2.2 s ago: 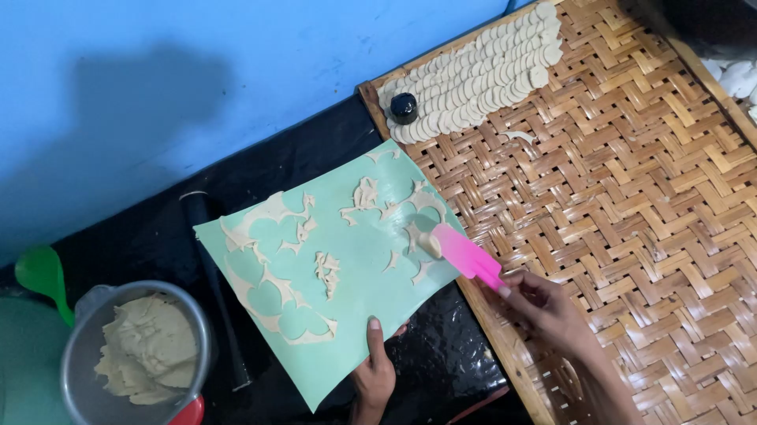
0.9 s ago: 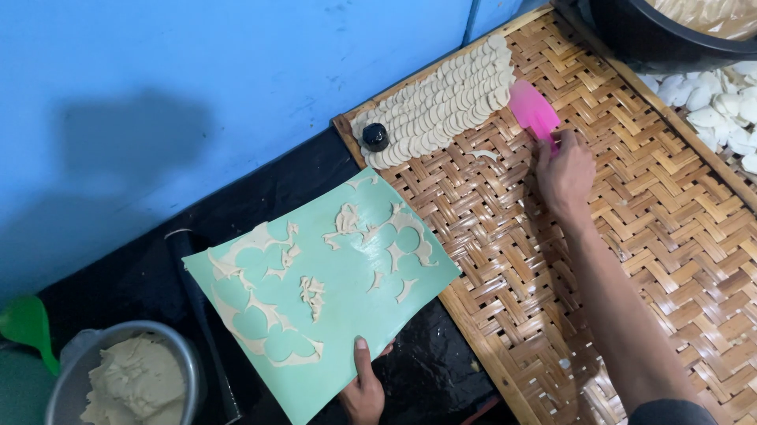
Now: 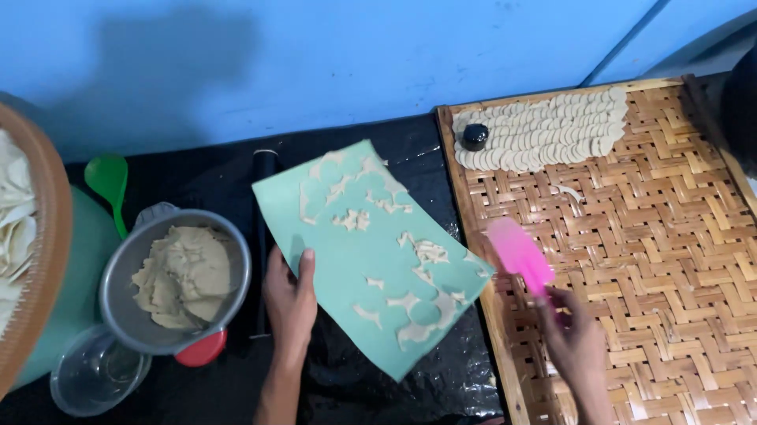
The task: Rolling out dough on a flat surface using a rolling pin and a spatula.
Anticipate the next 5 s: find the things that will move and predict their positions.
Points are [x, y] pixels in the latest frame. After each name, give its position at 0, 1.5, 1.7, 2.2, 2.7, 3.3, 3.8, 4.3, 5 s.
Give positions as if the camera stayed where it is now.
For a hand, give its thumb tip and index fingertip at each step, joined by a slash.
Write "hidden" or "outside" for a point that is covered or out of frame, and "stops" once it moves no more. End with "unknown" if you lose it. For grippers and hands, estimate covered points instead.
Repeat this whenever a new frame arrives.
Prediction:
mint green plastic sheet: [373, 251] [352, 221] [358, 218] [366, 222] [364, 228] [367, 239] stops
pink spatula: [531, 273] [447, 312] [399, 310] [448, 260] [417, 268] [443, 206] [438, 200] [387, 176] [408, 225]
beige dough scraps: [384, 240] [363, 224] [366, 234] [371, 225] [367, 230] [372, 230] [364, 238] [363, 242] [365, 256]
left hand: [311, 253]/[301, 238] [297, 316]/[292, 297] [302, 315]/[293, 292] [307, 316]/[301, 295] [307, 321]/[303, 300] [308, 336]/[299, 312] stops
right hand: [543, 302]/[548, 291] [459, 343]/[461, 327] [412, 341]/[413, 324] [461, 294]/[458, 274] [434, 297]/[431, 281] [450, 223]/[454, 224] [449, 227]/[447, 207] [403, 192]/[399, 178] [426, 241]/[425, 229]

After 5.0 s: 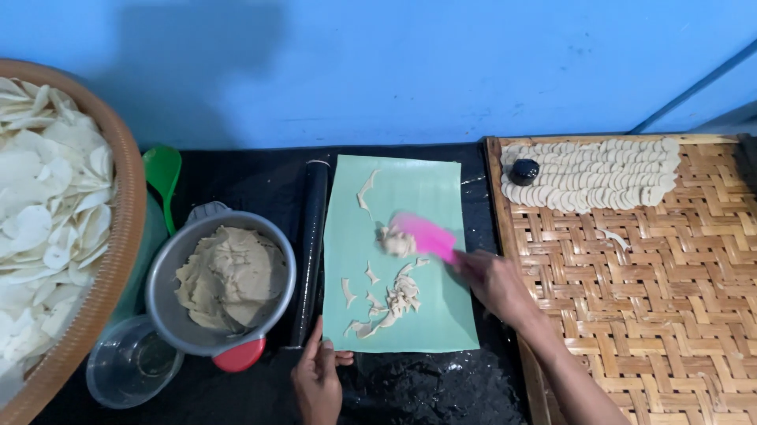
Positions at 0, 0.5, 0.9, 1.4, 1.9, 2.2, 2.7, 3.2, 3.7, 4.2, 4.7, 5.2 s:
mint green plastic sheet: [397, 255] [397, 256] [397, 252] [404, 247] [405, 242] [408, 242] [410, 245] [410, 246] [410, 243] [409, 243] [411, 243] [420, 242]
pink spatula: [442, 246] [412, 188] [448, 265] [439, 287] [474, 352] [429, 330] [453, 319] [379, 330] [471, 303] [472, 305] [414, 316] [473, 347]
beige dough scraps: [394, 272] [385, 281] [390, 292] [396, 287] [391, 293] [395, 288] [396, 274] [403, 277] [403, 277] [406, 271] [379, 285] [396, 295]
left hand: [328, 342]/[323, 318] [326, 343]/[320, 318] [328, 344]/[322, 318] [340, 342]/[333, 315] [341, 337]/[335, 312] [343, 339]/[336, 313] [345, 338]/[338, 313] [345, 338]/[339, 312] [346, 337]/[339, 311] [345, 337]/[339, 311] [345, 337]/[339, 311] [355, 334]/[345, 307]
right hand: [460, 264]/[459, 251] [428, 204]/[426, 189] [476, 278]/[461, 260] [462, 323]/[453, 297] [510, 375]/[487, 341] [456, 354]/[438, 320] [482, 345]/[478, 333] [421, 376]/[397, 320] [484, 355]/[479, 328] [495, 348]/[491, 320] [464, 350]/[436, 314] [500, 386]/[494, 353]

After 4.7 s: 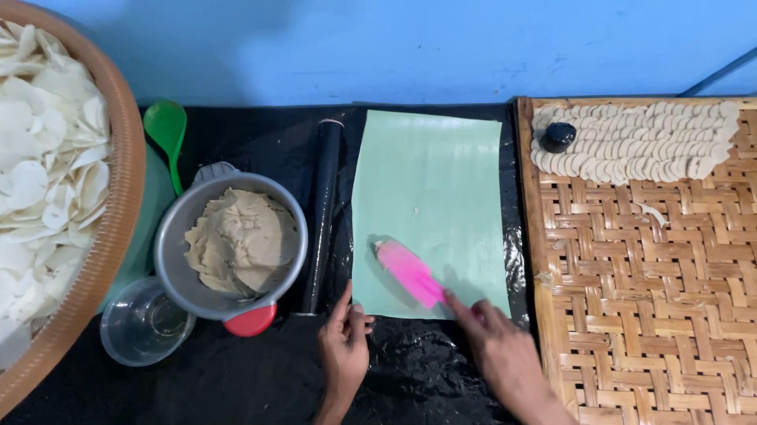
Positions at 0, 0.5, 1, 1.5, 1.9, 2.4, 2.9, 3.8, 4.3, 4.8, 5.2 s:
mint green plastic sheet: [429, 216] [440, 215] [455, 220] [454, 231] [454, 237] [450, 232] [451, 242] stops
pink spatula: [431, 292] [490, 326] [493, 303] [486, 320] [491, 253] [460, 317] [561, 254] [551, 254] stops
black rolling pin: [319, 217] [319, 217] [319, 217] [319, 217] [319, 217] [319, 217] [327, 223] [378, 267] [381, 277] [404, 292] [412, 289]
beige dough scraps: [395, 259] [413, 269] [410, 262] [410, 272] [412, 279] [405, 274] [412, 287] stops
left hand: [359, 309]/[353, 283] [368, 306]/[360, 280] [388, 314]/[377, 285] [385, 325]/[375, 295] [385, 330]/[375, 302] [382, 328]/[371, 300] [356, 290]/[320, 255] [361, 331]/[342, 293] [361, 339]/[334, 301] [366, 306]/[380, 276] [398, 296]/[377, 250]
right hand: [481, 328]/[453, 290] [517, 365]/[512, 332] [510, 349]/[510, 312] [529, 365]/[515, 322] [519, 289]/[514, 266] [507, 354]/[486, 322] [579, 297]/[586, 271] [449, 327]/[457, 298] [456, 303]/[460, 282] [449, 295]/[453, 266] [453, 285]/[459, 250]

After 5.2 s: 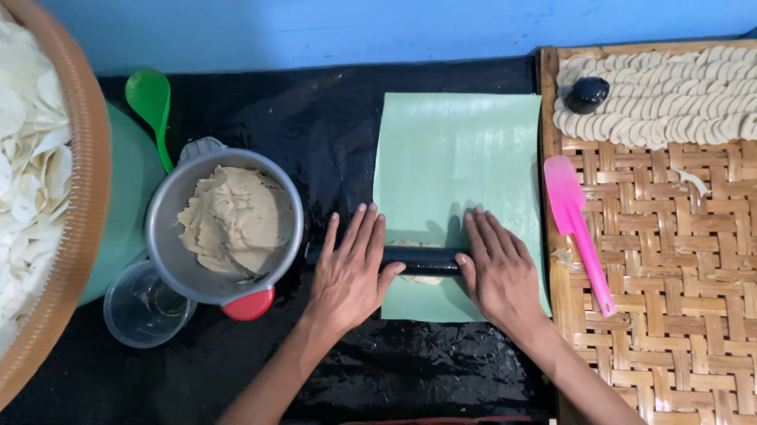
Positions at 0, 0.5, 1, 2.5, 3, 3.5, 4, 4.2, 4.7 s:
black rolling pin: [416, 261] [415, 290] [414, 289] [418, 231] [415, 286] [416, 254] [415, 287] [416, 275] [417, 228]
beige dough scraps: [414, 262] [408, 269] [414, 287] [410, 273] [408, 265] [417, 268] [407, 266] stops
left hand: [400, 269]/[379, 220] [363, 321]/[376, 278] [385, 312]/[380, 265] [388, 252]/[371, 209] [385, 309]/[378, 270] [392, 222]/[369, 178] [384, 307]/[373, 275] [391, 282]/[374, 238] [398, 176]/[365, 135]
right hand: [461, 257]/[469, 219] [473, 324]/[469, 280] [456, 308]/[462, 268] [477, 174]/[478, 173] [450, 297]/[458, 263] [450, 213]/[456, 175] [446, 301]/[465, 256] [447, 275]/[456, 237] [452, 158]/[460, 126]

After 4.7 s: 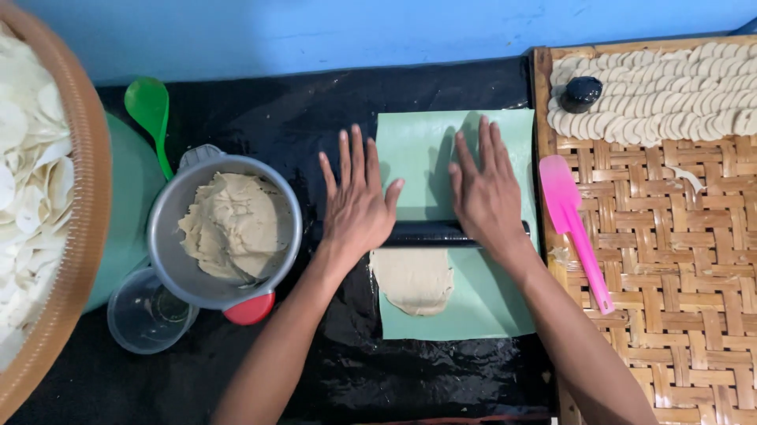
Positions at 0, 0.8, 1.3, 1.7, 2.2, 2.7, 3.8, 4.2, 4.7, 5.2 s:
black rolling pin: [421, 234] [429, 221] [418, 306] [418, 281] [418, 288] [420, 303] [417, 294] [421, 240] [417, 274] [421, 308]
beige dough scraps: [413, 274] [406, 258] [406, 258] [406, 248] [401, 248] [405, 249] [405, 249] [411, 255] [403, 250] [405, 252]
left hand: [401, 183]/[369, 144] [384, 254]/[376, 218] [397, 328]/[393, 291] [398, 288]/[380, 242] [395, 318]/[381, 274] [392, 331]/[380, 293] [386, 316]/[380, 281] [394, 207]/[368, 165] [395, 287]/[371, 243] [391, 326]/[380, 289]
right hand: [454, 165]/[461, 133] [454, 336]/[455, 320] [460, 309]/[469, 279] [453, 269]/[453, 229] [453, 303]/[468, 258] [465, 326]/[468, 289] [461, 309]/[474, 273] [458, 201]/[473, 166] [463, 278]/[485, 235] [466, 326]/[483, 288]

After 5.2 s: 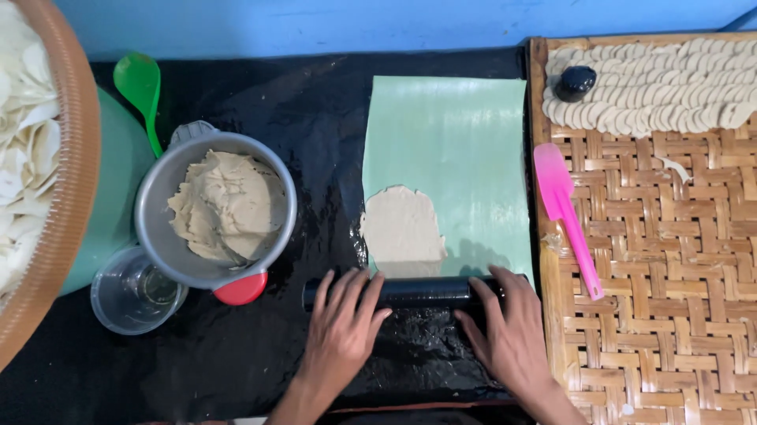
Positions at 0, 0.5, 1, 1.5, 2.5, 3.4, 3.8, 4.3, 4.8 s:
pink spatula: [565, 215] [565, 215] [565, 215] [565, 215] [575, 233] [392, 281] [412, 284] [408, 284] [402, 276]
black rolling pin: [416, 293] [414, 278] [423, 238] [419, 289] [338, 220] [341, 211] stops
left hand: [387, 310]/[376, 273] [394, 292]/[377, 250] [396, 199]/[370, 158] [377, 313]/[380, 272] [326, 281]/[297, 260] [333, 274]/[297, 247] stops
right hand: [460, 312]/[479, 274] [457, 289]/[476, 241] [465, 198]/[480, 160] [469, 315]/[485, 277] [572, 282]/[578, 280] [417, 363]/[410, 301] [434, 368]/[432, 306] [430, 367]/[429, 309] [420, 347]/[420, 295]

